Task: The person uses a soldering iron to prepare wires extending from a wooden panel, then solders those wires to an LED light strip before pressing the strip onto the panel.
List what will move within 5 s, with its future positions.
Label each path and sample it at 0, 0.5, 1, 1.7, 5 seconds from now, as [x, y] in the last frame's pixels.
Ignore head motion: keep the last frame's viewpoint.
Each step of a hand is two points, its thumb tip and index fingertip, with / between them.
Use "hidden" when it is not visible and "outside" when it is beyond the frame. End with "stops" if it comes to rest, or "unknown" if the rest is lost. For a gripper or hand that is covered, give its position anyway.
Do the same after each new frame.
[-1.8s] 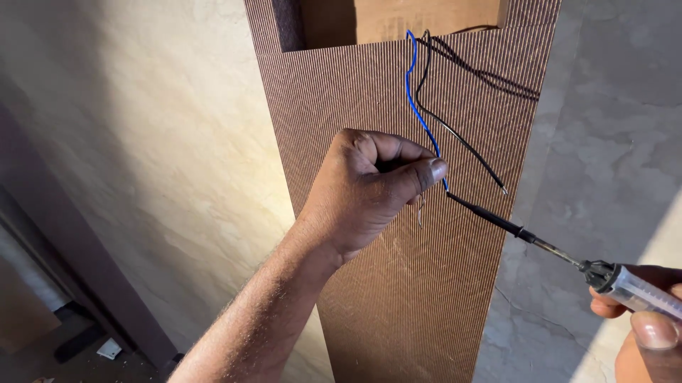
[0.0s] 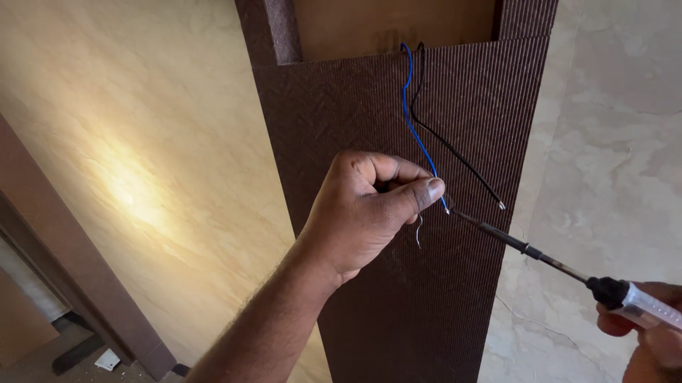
soldering iron: [604, 289] [603, 276] [601, 255] [596, 247] hidden
left hand: [437, 188]/[438, 192] [444, 184]/[443, 190] [442, 189]/[441, 198] [444, 194]/[448, 198] outside

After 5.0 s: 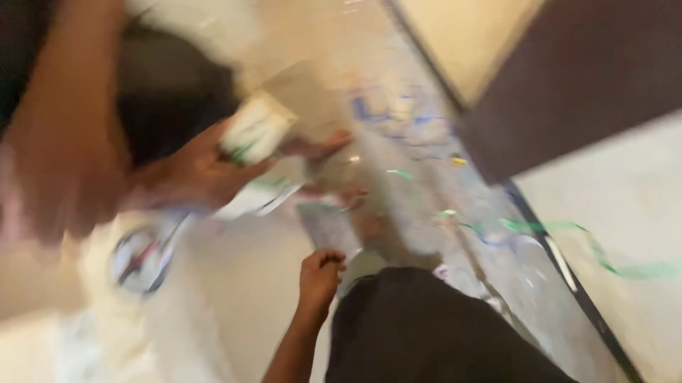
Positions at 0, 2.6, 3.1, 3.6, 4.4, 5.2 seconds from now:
soldering iron: hidden hidden hidden [603, 275] [566, 249] [581, 245]
thin solder wire: hidden hidden hidden hidden [524, 279] [539, 276]
left hand: [335, 264]/[343, 259] [392, 183]/[397, 170] [326, 140]/[315, 125] [348, 154]/[342, 143] [521, 286]/[527, 258] [537, 277]/[534, 276]

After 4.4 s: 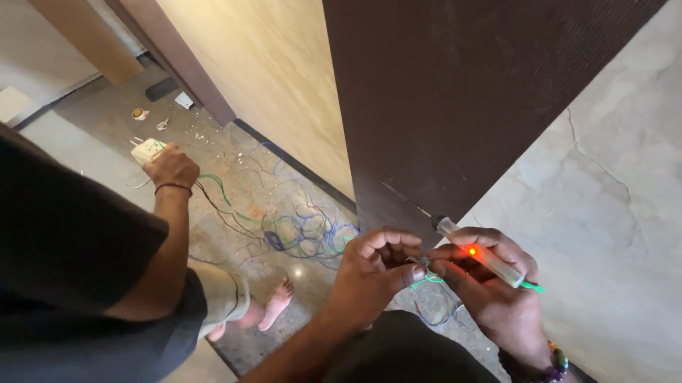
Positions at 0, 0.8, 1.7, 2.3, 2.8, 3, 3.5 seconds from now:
soldering iron: [442, 224] [454, 217] [485, 220] [566, 253] [536, 256] [527, 253] [523, 246]
thin solder wire: [422, 262] [431, 255] [427, 250] [375, 199] [383, 199] [392, 198] [399, 194]
left hand: [420, 269]/[417, 243] [426, 256]/[424, 257] [420, 253]/[419, 252] [363, 206]/[365, 201] [366, 200]/[369, 193] [377, 198]/[378, 191] [386, 193]/[387, 187]
right hand: [441, 270]/[451, 241] [452, 262]/[469, 232] [473, 264]/[491, 245] [583, 276]/[583, 289] [572, 274]/[560, 263] [563, 268]/[550, 262] [558, 259]/[544, 251]

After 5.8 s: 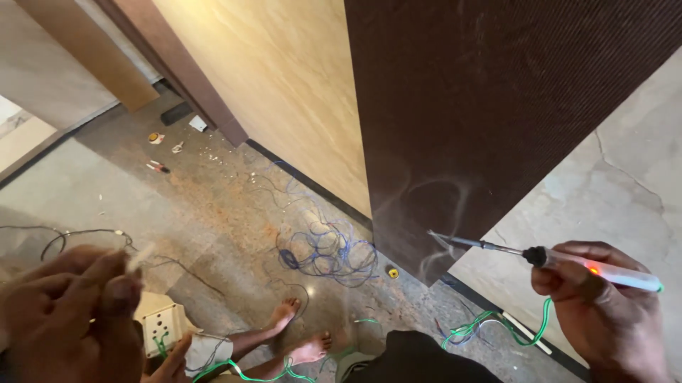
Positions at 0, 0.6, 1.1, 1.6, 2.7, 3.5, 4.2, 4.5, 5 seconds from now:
soldering iron: [535, 255] [526, 257] [590, 258] outside outside outside outside outside outside
white LED strip: [139, 259] [263, 234] [496, 113] [583, 53] [607, 59] [606, 73] [599, 77] [606, 73] [617, 76]
left hand: [108, 277]/[108, 263] [235, 261]/[227, 240] [473, 134]/[480, 120] [522, 102]/[579, 40] [537, 116]/[631, 45] [537, 131]/[632, 61] [540, 129]/[616, 59] [539, 126]/[617, 57] [528, 135]/[623, 49]

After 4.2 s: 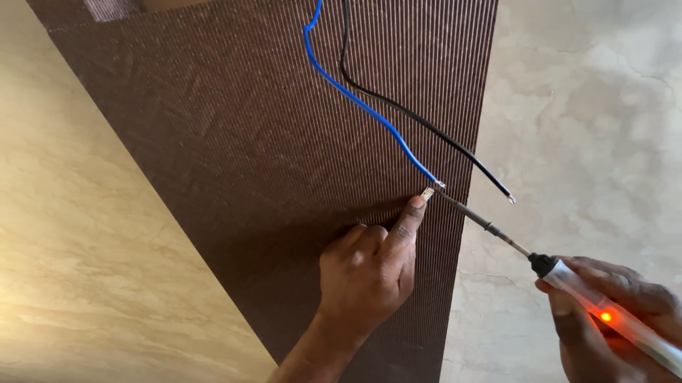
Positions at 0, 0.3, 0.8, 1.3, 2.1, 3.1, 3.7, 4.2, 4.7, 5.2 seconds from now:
soldering iron: [541, 265] [541, 264] [541, 267] [548, 272] [565, 286] [674, 336] [648, 324] outside [668, 333] outside
white LED strip: [427, 195] [428, 193] [432, 192] [436, 194] [442, 200] [469, 284] [560, 331] [510, 346] [509, 319] [440, 298]
left hand: [412, 229]/[418, 196] [411, 228]/[418, 196] [410, 234]/[419, 191] [411, 234]/[423, 193] [417, 237]/[425, 202] [466, 319]/[457, 267] outside/[574, 344] [514, 376]/[507, 328] [544, 382]/[551, 364] [453, 351]/[475, 342]
right hand: [555, 270]/[576, 273] [555, 273]/[577, 274] [562, 292]/[594, 277] [565, 306]/[596, 282] [582, 314]/[611, 306] outside outside/[666, 363] [611, 378]/outside outside [655, 378]/outside

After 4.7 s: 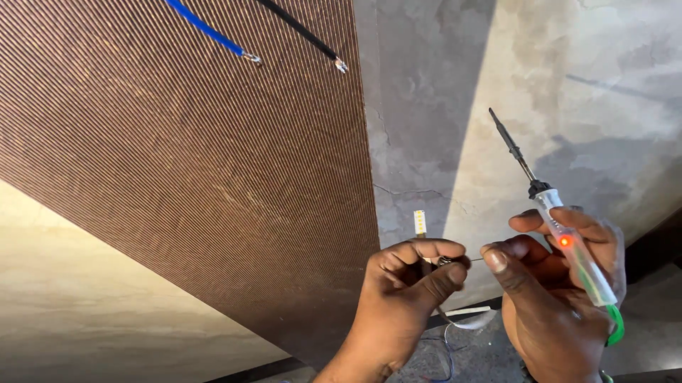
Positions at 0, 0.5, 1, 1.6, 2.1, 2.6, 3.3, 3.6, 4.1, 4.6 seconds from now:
soldering iron: [538, 189] [564, 165] [539, 167] [550, 166] [491, 167] [525, 170] [525, 215] [520, 217] [512, 200] [508, 201]
thin solder wire: [456, 261] [451, 252] [424, 264] [493, 279] [438, 260] [403, 226] [356, 179] [360, 176] stops
white LED strip: [420, 226] [355, 230] [336, 230] [365, 233] [420, 233] [374, 135] [351, 123] [355, 121] [348, 115] [349, 117]
left hand: [458, 269]/[460, 250] [379, 275]/[396, 258] [355, 282]/[361, 242] [356, 268]/[327, 225] [408, 269]/[416, 272] [339, 169]/[336, 159] [322, 176]/[330, 145] [323, 174]/[332, 133] [320, 171]/[326, 126] [318, 174]/[323, 129]
right hand: [503, 257]/[557, 223] [534, 230]/[582, 203] [510, 235]/[562, 204] [526, 241]/[572, 203] [472, 241]/[512, 194] [551, 209]/[549, 190] [549, 224]/[521, 227] [546, 228]/[526, 222] [547, 211]/[531, 206] [544, 209]/[529, 202]

